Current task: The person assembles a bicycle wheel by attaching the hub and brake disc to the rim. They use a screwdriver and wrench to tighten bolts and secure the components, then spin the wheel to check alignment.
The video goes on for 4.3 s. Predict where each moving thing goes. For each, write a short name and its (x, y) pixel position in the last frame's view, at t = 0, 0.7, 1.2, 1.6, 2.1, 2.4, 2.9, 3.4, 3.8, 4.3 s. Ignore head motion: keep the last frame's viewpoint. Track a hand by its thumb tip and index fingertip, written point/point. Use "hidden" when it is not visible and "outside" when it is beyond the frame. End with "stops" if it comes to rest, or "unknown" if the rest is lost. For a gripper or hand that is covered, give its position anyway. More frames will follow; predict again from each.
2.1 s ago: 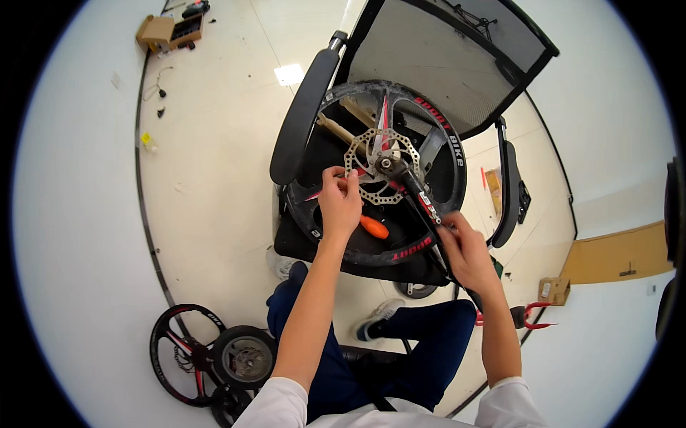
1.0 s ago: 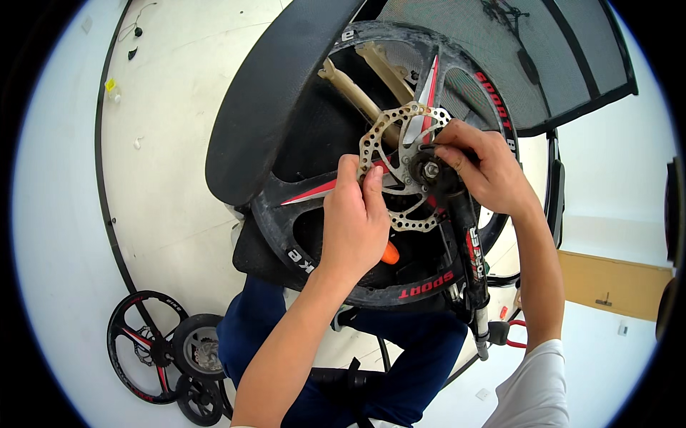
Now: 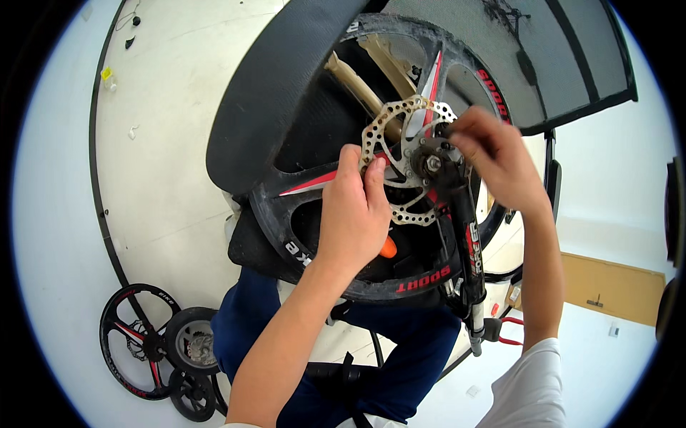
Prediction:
black L-shaped hex key: (450, 131) hidden hidden hidden hidden (445, 137) (437, 141) (439, 142) (431, 137) (440, 126)
left hand: (380, 161)/(370, 171) (380, 212)/(370, 229) (393, 247)/(390, 245) (392, 270)/(388, 262) (408, 180)/(405, 167) (377, 155)/(370, 153) (383, 160)/(379, 157) (418, 153)/(426, 135) (410, 155)/(419, 138) (389, 122)/(382, 99)
right hand: (460, 137)/(460, 133) (476, 235)/(473, 231) (467, 236)/(464, 220) (502, 258)/(501, 243) (477, 191)/(472, 185) (466, 150)/(459, 142) (462, 153)/(453, 142) (457, 158)/(448, 145) (453, 147)/(440, 132) (447, 130)/(455, 142)

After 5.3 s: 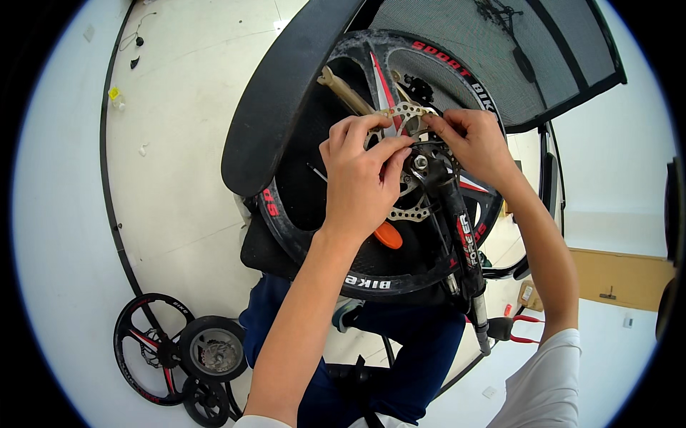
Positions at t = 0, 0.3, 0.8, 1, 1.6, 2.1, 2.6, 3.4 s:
black three-spoke bicycle wheel with brake disc and fork: (415, 165) (413, 165) (402, 162) (396, 156) (406, 167) (501, 190) hidden hidden
black L-shaped hex key: (422, 133) (419, 132) hidden hidden hidden hidden (565, 372) hidden
left hand: (401, 154)/(406, 142) (387, 148)/(393, 131) (474, 298)/(458, 296) (471, 270)/(462, 268) (445, 210)/(437, 227) (502, 269)/(490, 285) (615, 358)/(597, 373) unknown
right hand: (430, 122)/(448, 134) (428, 121)/(443, 135) (421, 120)/(431, 131) (410, 115)/(421, 126) (503, 289)/(497, 282) (447, 365)/(450, 364) (561, 382)/(549, 383) unknown

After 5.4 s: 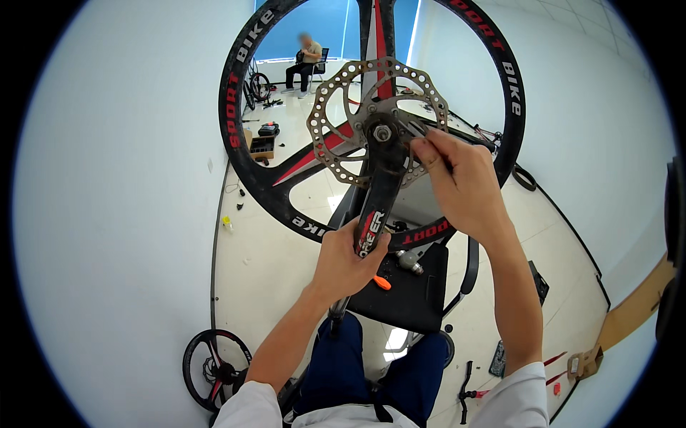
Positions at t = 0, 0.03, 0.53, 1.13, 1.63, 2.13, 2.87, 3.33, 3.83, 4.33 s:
black three-spoke bicycle wheel with brake disc and fork: (381, 131) (380, 130) (390, 134) (398, 133) (408, 136) (418, 140) (418, 140) (397, 129) (397, 130) (402, 131)
black L-shaped hex key: (414, 128) (414, 128) (428, 122) (432, 135) (451, 135) (459, 134) (450, 124) (488, 183) (445, 135) (442, 143)
left hand: (388, 236)/(373, 245) (388, 236)/(373, 245) (394, 240)/(380, 248) (393, 242)/(382, 245) (401, 242)/(391, 244) (407, 243)/(394, 242) (405, 244)/(393, 240) (394, 227)/(379, 229) (392, 234)/(381, 236) (395, 234)/(383, 236)
right hand: (421, 146)/(429, 155) (423, 145)/(430, 156) (446, 136)/(447, 140) (446, 150)/(450, 160) (473, 148)/(474, 150) (476, 148)/(480, 149) (478, 126)/(477, 123) (485, 201)/(496, 215) (463, 153)/(462, 151) (457, 158)/(464, 157)

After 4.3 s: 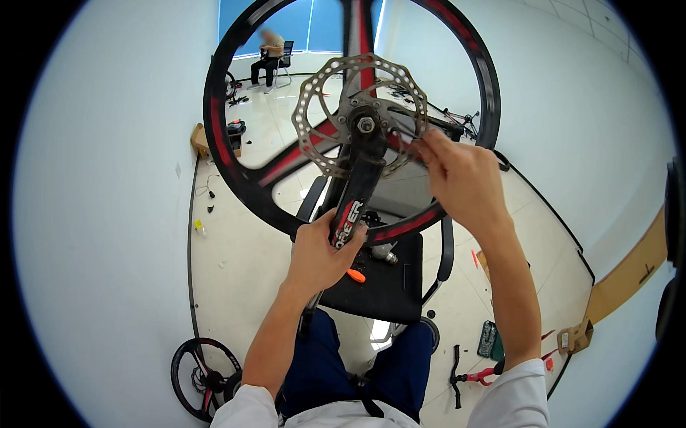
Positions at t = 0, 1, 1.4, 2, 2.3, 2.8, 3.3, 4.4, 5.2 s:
black three-spoke bicycle wheel with brake disc and fork: (364, 122) (394, 124) (374, 124) (409, 138) (418, 142) (418, 144) (425, 146) (421, 145) (401, 134)
black L-shaped hex key: (406, 133) (430, 151) (438, 130) (424, 97) (433, 98) (436, 122) (443, 128) (453, 130) (435, 124)
left hand: (362, 230)/(351, 233) (384, 236)/(369, 238) (372, 232)/(360, 238) (389, 244)/(376, 244) (393, 245)/(379, 245) (395, 247)/(382, 245) (395, 250)/(385, 246) (392, 248)/(382, 244) (383, 240)/(371, 236)
right hand: (424, 148)/(431, 146) (450, 163)/(456, 157) (455, 150)/(462, 146) (447, 109)/(446, 102) (451, 112)/(454, 106) (455, 134)/(460, 124) (467, 131)/(466, 123) (481, 135)/(482, 129) (462, 132)/(461, 124)

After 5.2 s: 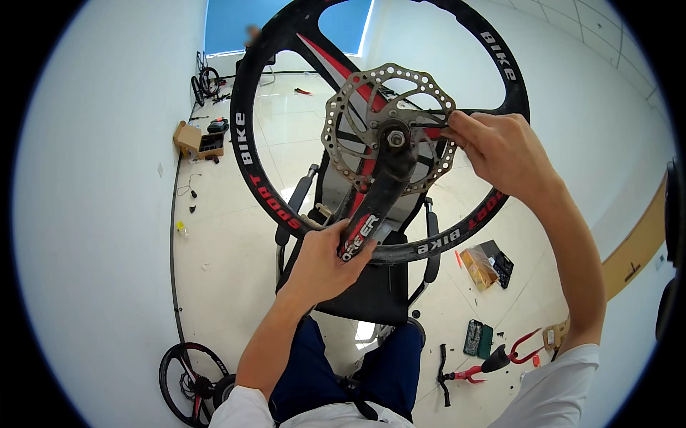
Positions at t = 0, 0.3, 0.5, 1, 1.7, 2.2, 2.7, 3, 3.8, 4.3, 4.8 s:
black three-spoke bicycle wheel with brake disc and fork: (392, 135) (403, 140) (414, 145) (429, 155) (385, 132) (373, 131) (345, 124) (347, 124) (329, 120) (311, 115) (293, 109)
black L-shaped hex key: (429, 125) (437, 124) (444, 122) (452, 127) (441, 208) (498, 197) (471, 224) (468, 230) (458, 230) (396, 341) (411, 301)
left hand: (374, 243)/(361, 239) (379, 249)/(366, 243) (386, 252)/(373, 246) (395, 258)/(381, 255) (370, 238)/(354, 243) (362, 241)/(350, 241) (345, 238)/(333, 246) (345, 237)/(331, 248) (335, 233)/(320, 246) (325, 229)/(313, 240) (313, 223)/(302, 236)
right hand: (457, 134)/(456, 126) (464, 126)/(464, 118) (473, 119)/(469, 113) (481, 116)/(471, 110) (448, 229)/(446, 239) (505, 218)/(500, 230) (474, 241)/(470, 248) (470, 245)/(466, 253) (462, 247)/(458, 253) (397, 336)/(395, 346) (416, 312)/(414, 320)

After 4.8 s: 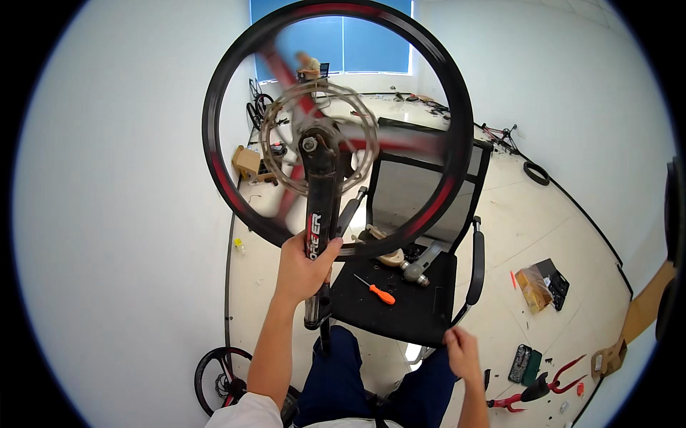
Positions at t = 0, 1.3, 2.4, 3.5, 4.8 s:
black three-spoke bicycle wheel with brake disc and fork: (318, 140) (400, 161) (447, 189) (441, 185) (428, 171)
black L-shaped hex key: (445, 323) (423, 196) (480, 246) (468, 294) (417, 283)
left hand: (339, 242)/(331, 253) (386, 263)/(370, 271) (413, 284)/(401, 281) (408, 284)/(395, 283) (405, 280)/(391, 277)
right hand: (447, 334)/(446, 342) (461, 216)/(457, 206) (501, 243)/(498, 224) (485, 270)/(490, 266) (428, 286)/(433, 278)

